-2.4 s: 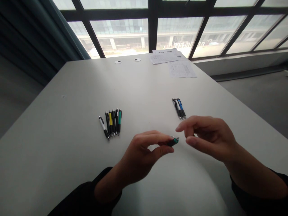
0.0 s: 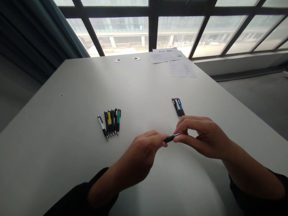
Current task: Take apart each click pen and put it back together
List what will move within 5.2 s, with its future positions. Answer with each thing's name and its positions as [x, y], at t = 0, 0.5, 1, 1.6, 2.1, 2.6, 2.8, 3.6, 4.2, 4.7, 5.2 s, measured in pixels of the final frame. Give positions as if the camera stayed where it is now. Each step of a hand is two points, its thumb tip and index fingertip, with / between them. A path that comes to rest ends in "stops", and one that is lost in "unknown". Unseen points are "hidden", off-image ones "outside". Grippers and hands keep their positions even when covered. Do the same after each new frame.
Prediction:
green click pen with black grip: [165, 141] [161, 139] [159, 137] [159, 137] [161, 127] [151, 139] [153, 142] [146, 128] [156, 119] [171, 109] [173, 108]
silver cone pen tip: [177, 135] [173, 139] [170, 136] hidden hidden hidden hidden hidden hidden hidden hidden
left hand: [161, 142]/[172, 145] [157, 141]/[167, 137] [154, 138]/[165, 135] [152, 136]/[162, 135] [152, 139]/[164, 141] [155, 142]/[153, 109] [155, 144]/[157, 116] [149, 124]/[142, 103] [150, 122]/[138, 113] [153, 129]/[151, 125] [154, 130]/[153, 130]
right hand: [175, 140]/[179, 141] [172, 140]/[174, 143] [168, 146]/[172, 141] [166, 140]/[175, 151] [158, 154]/[160, 160] [153, 172]/[166, 170] [152, 175]/[168, 170] [153, 152]/[159, 158] [162, 133]/[166, 138] [173, 119]/[177, 123] [175, 118]/[178, 124]

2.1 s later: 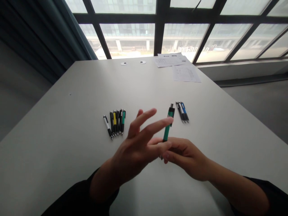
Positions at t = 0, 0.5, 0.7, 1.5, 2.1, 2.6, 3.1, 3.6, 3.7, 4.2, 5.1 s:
green click pen with black grip: [167, 130] [157, 140] [160, 144] [152, 129] [160, 122] [175, 113] stops
left hand: [157, 141]/[169, 143] [161, 144]/[160, 112] [162, 145]/[164, 118] [155, 126]/[148, 105] [154, 124]/[142, 115] [157, 132]/[155, 127] [158, 133]/[156, 133] [158, 132]/[157, 133] stops
right hand: [163, 155]/[165, 161] [157, 173]/[171, 172] [157, 176]/[172, 172] [157, 154]/[163, 161] [165, 136]/[169, 141] [177, 122]/[180, 127] [179, 122]/[182, 127] stops

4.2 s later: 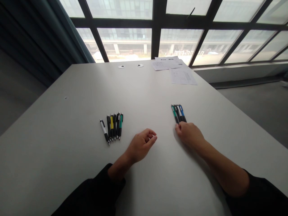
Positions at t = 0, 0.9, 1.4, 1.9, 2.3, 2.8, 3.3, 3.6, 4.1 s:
green click pen with black grip: [121, 126] [121, 126] [121, 126] [121, 126] [121, 126] [121, 126] [121, 126] [118, 123] [149, 140]
left hand: [157, 137]/[156, 138] [157, 136]/[156, 139] [157, 136]/[155, 139] [157, 136]/[156, 140] [157, 136]/[156, 140] [157, 136]/[156, 140] [124, 125]/[122, 125] [124, 126]/[121, 128] [151, 141]/[148, 142]
right hand: [177, 125]/[180, 130] [178, 125]/[180, 131] [177, 124]/[180, 130] [178, 125]/[180, 130] [178, 125]/[181, 130] [178, 125]/[180, 131] [176, 126]/[180, 133] [176, 126]/[180, 133] [173, 137]/[170, 132]

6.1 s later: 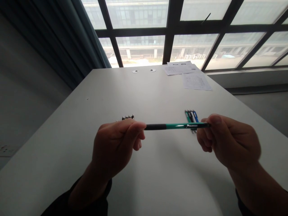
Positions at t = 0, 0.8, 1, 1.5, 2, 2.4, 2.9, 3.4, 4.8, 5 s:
green click pen with black grip: [173, 127] hidden [157, 147] [171, 148] [170, 147] [169, 147] [170, 147] [171, 149] [155, 149] hidden
silver cone pen tip: hidden [140, 107] [182, 135] [183, 137] [184, 139] [184, 140] [181, 140] [184, 141] [173, 153] [173, 153]
left hand: [142, 124]/[142, 143] [148, 124]/[155, 123] [174, 148]/[179, 140] [173, 150]/[176, 150] [174, 146]/[176, 145] [172, 146]/[176, 145] [171, 145]/[178, 139] [168, 145]/[175, 142] [173, 144]/[174, 148] [176, 146]/[177, 153]
right hand: [211, 119]/[211, 144] [166, 154]/[170, 166] [184, 148]/[179, 153] [182, 144]/[179, 145] [182, 147]/[181, 137] [181, 147]/[181, 136] [183, 147]/[183, 144] [180, 150]/[180, 140] [175, 149]/[175, 147] [179, 152]/[178, 144]

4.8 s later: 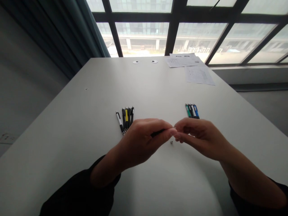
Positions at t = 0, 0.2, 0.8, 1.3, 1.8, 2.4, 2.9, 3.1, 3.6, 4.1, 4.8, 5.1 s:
green click pen with black grip: [157, 133] hidden hidden hidden hidden hidden hidden hidden [161, 119] [159, 139] [165, 153] [167, 155]
small metal pen spring: hidden hidden [184, 128] hidden hidden hidden [178, 143] stops
thin black ink refill: hidden hidden [178, 131] [172, 123] [173, 124] [173, 125] [181, 126] [184, 127] [190, 143] [186, 145] [185, 142] [185, 142]
left hand: [174, 133]/[174, 137] [177, 135]/[177, 142] [175, 136]/[169, 146] [170, 127]/[165, 137] [171, 128]/[164, 139] [171, 129]/[164, 140] [175, 133]/[169, 145] [176, 131]/[172, 143] [165, 119]/[167, 120] [166, 126]/[161, 127] [166, 137]/[162, 140] [164, 135]/[163, 139]
right hand: [174, 138]/[175, 137] [179, 141]/[178, 133] [187, 132]/[188, 132] [180, 134]/[181, 135] [178, 141]/[179, 142] [178, 142]/[180, 143] [179, 136]/[176, 132] [190, 126]/[188, 122] [182, 131]/[188, 136] [177, 135]/[183, 139] [172, 124]/[181, 135] [172, 124]/[181, 135]

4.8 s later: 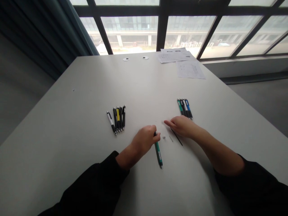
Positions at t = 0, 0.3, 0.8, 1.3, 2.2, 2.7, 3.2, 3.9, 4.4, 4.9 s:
green click pen with black grip: [158, 150] [160, 151] [159, 148] [159, 148] [155, 150] [158, 125] [170, 136] [172, 138] [169, 137] [167, 134]
thin black ink refill: [177, 137] [177, 137] [177, 137] [177, 137] [178, 135] [182, 135] [207, 121] [186, 139] hidden hidden
left hand: [159, 133]/[155, 137] [157, 132]/[156, 135] [146, 121]/[137, 126] [148, 124]/[139, 128] [158, 138]/[151, 142] [157, 127]/[159, 130] [168, 139]/[173, 140] [171, 142]/[178, 144] [171, 141]/[175, 141] [169, 139]/[173, 138]
right hand: [164, 121]/[174, 131] [164, 121]/[174, 131] [186, 122]/[197, 136] [182, 127]/[195, 137] [180, 140]/[184, 143] [187, 142]/[190, 144] [196, 126]/[200, 125] [189, 143]/[192, 135] [184, 134]/[184, 141] [180, 131]/[180, 138]

